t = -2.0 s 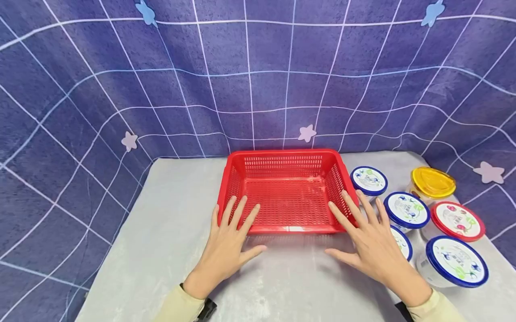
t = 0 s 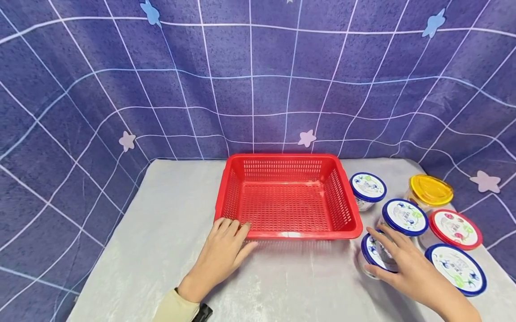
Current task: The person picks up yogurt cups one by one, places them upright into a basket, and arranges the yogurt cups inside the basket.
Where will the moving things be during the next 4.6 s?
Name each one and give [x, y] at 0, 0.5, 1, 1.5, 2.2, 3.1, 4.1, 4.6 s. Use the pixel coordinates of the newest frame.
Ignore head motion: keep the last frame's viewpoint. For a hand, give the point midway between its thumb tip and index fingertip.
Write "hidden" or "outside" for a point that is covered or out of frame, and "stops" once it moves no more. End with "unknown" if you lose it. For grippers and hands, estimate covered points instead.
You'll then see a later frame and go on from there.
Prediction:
yogurt cup with blue lid: [380, 256] [380, 255] [394, 237] [383, 209] [353, 179] [334, 169] [323, 170] [317, 172]
right hand: [360, 249] [364, 249] [381, 234] [373, 207] [341, 177] [323, 167] [310, 167] [305, 169]

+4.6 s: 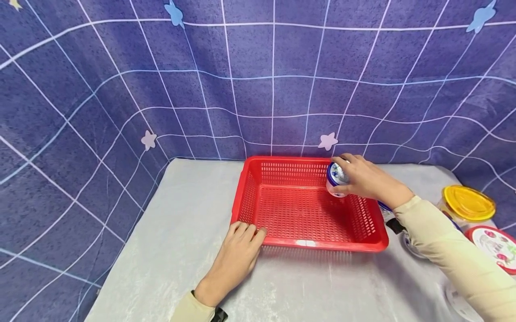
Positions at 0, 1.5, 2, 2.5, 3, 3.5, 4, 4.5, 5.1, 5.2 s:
yogurt cup with blue lid: [340, 178] [335, 187] stops
right hand: [326, 174] [330, 184] [340, 188] [360, 187] [377, 185] [381, 186] [378, 190] [377, 194] [378, 190] [379, 190]

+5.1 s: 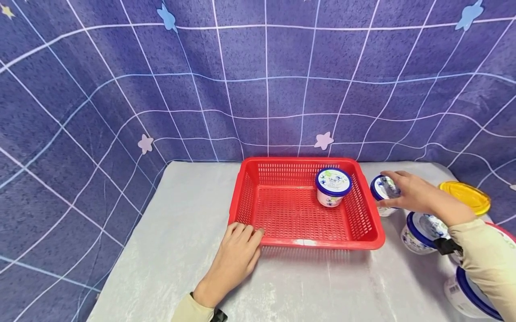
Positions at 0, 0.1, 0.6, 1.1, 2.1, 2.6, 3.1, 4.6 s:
yogurt cup with blue lid: [386, 195] [388, 194] [395, 188] [400, 182] [399, 178] [392, 180] [379, 185] [345, 215]
right hand: [374, 188] [375, 187] [386, 182] [392, 177] [388, 174] [382, 178] [368, 185] [332, 212]

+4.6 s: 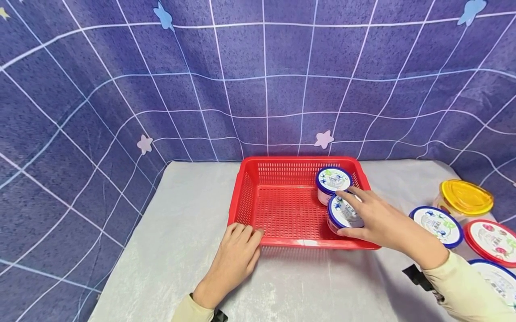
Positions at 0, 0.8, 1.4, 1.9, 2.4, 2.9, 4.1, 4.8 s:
right hand: [332, 212] [328, 214] [333, 218] [345, 220] [361, 224] [379, 231] [438, 255] [451, 261]

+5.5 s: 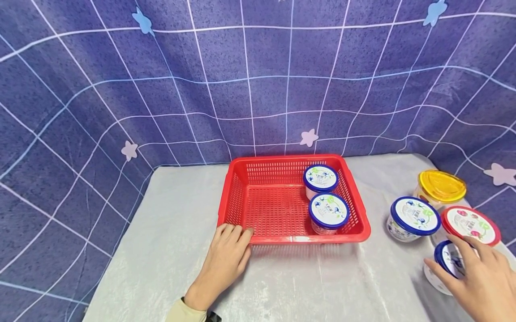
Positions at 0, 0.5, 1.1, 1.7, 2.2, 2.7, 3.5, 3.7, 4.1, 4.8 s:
yogurt cup with blue lid: [458, 267] [433, 242] [396, 213] [368, 181] [339, 168] [325, 166] [297, 168] [291, 169] [288, 175] [286, 179]
right hand: [430, 248] [406, 230] [371, 204] [346, 177] [320, 167] [307, 163] [278, 167] [273, 169] [268, 174] [266, 178]

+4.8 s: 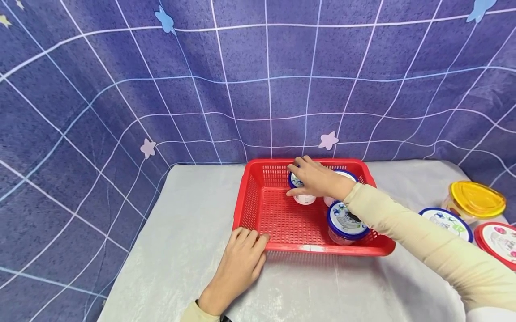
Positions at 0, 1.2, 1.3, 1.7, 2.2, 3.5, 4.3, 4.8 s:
right hand: [283, 182] [295, 192] [300, 191] [316, 190] [339, 190] [392, 200] [411, 220] [414, 222]

